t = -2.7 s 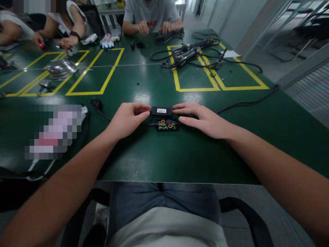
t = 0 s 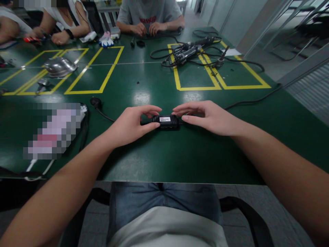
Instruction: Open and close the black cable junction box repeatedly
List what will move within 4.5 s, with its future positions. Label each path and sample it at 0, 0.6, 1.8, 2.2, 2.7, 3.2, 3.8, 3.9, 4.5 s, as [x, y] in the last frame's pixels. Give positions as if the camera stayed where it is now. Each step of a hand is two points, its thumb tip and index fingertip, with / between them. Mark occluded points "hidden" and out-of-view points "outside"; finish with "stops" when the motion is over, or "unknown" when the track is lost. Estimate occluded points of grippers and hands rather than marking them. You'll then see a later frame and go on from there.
black junction box lid with white label: [165, 120] [168, 119] [168, 122] [168, 122] [168, 115] [166, 110] stops
left hand: [159, 125]/[162, 113] [161, 123]/[163, 115] [161, 130]/[164, 120] [162, 130]/[165, 120] [163, 121]/[159, 113] [154, 115]/[155, 117] [158, 126]/[154, 124] [159, 126]/[156, 124] [153, 122]/[155, 123]
right hand: [177, 121]/[170, 114] [178, 115]/[173, 113] [173, 129]/[172, 121] [171, 131]/[171, 121] [172, 122]/[170, 115] [176, 113]/[172, 108] [175, 126]/[176, 124] [174, 126]/[175, 124] [178, 121]/[179, 124]

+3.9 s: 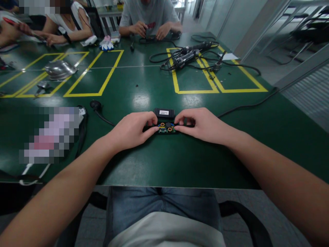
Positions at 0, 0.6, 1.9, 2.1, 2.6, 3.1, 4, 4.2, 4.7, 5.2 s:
left hand: [158, 128]/[154, 127] [151, 125]/[154, 126] [149, 118]/[151, 115] [149, 118]/[152, 115] [151, 118]/[155, 117] [153, 116]/[152, 122] [150, 117]/[153, 111] [151, 116]/[153, 111] [153, 117]/[156, 114] [154, 116]/[154, 115]
right hand: [173, 129]/[174, 127] [177, 124]/[178, 126] [177, 117]/[175, 118] [174, 120]/[172, 118] [177, 114]/[173, 119] [180, 110]/[177, 120] [174, 119]/[170, 111] [176, 116]/[172, 108] [175, 117]/[173, 113] [176, 113]/[175, 113]

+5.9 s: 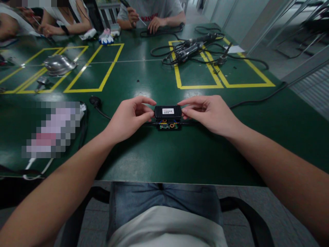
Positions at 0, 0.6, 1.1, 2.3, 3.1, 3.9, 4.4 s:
black junction box lid with white label: [168, 112] [168, 116] [169, 121] stops
left hand: [154, 115]/[157, 108] [155, 118]/[158, 114] [160, 123]/[162, 118] [162, 128]/[171, 122] [162, 129]/[171, 120] [161, 130]/[167, 102] [162, 130]/[166, 114]
right hand: [177, 112]/[174, 107] [178, 117]/[174, 114] [176, 116]/[175, 117] [175, 123]/[172, 120] [172, 132]/[173, 121] [175, 130]/[172, 119] [175, 130]/[171, 118]

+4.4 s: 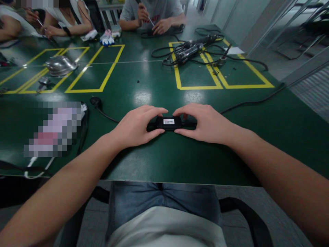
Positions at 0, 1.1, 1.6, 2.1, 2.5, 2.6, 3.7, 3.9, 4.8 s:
black junction box lid with white label: [169, 122] [169, 122] [169, 122] [169, 120] [159, 109] stops
left hand: [163, 130]/[166, 114] [162, 129]/[166, 119] [163, 129]/[167, 120] [164, 126]/[166, 117] [152, 114]/[152, 110] [152, 114]/[152, 111] [154, 123]/[156, 124] stops
right hand: [176, 130]/[171, 118] [174, 130]/[170, 120] [174, 131]/[170, 121] [173, 132]/[168, 112] [178, 126]/[179, 120] [180, 126]/[181, 122] [182, 124]/[183, 124] [182, 125]/[183, 125] [182, 125]/[179, 124]

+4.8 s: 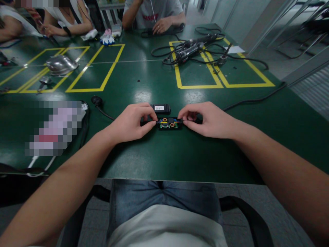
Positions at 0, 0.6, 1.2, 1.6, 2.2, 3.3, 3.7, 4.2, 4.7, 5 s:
black junction box lid with white label: [160, 108] [160, 108] [160, 108] [160, 108] [159, 109] [167, 122] stops
left hand: [155, 123]/[155, 124] [155, 123]/[155, 125] [155, 123]/[153, 126] [153, 123]/[153, 124] [151, 113]/[157, 107] [158, 129]/[164, 119] stops
right hand: [182, 124]/[179, 123] [183, 125]/[179, 125] [181, 124]/[180, 126] [181, 124]/[178, 126] [178, 125]/[177, 126] [175, 131]/[175, 122] stops

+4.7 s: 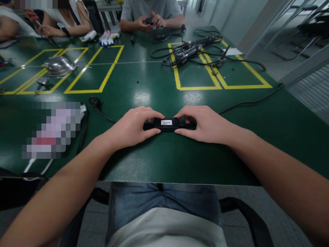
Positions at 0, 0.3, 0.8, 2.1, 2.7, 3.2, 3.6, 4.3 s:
black junction box lid with white label: [167, 123] [167, 123] [166, 123] [167, 123] [167, 124] [162, 107] [158, 111] [159, 111]
left hand: [158, 131]/[163, 122] [158, 131]/[163, 122] [158, 131]/[163, 122] [158, 131]/[163, 121] [159, 131]/[163, 121] [156, 115]/[152, 108] [150, 115]/[151, 113] [156, 125]/[154, 125]

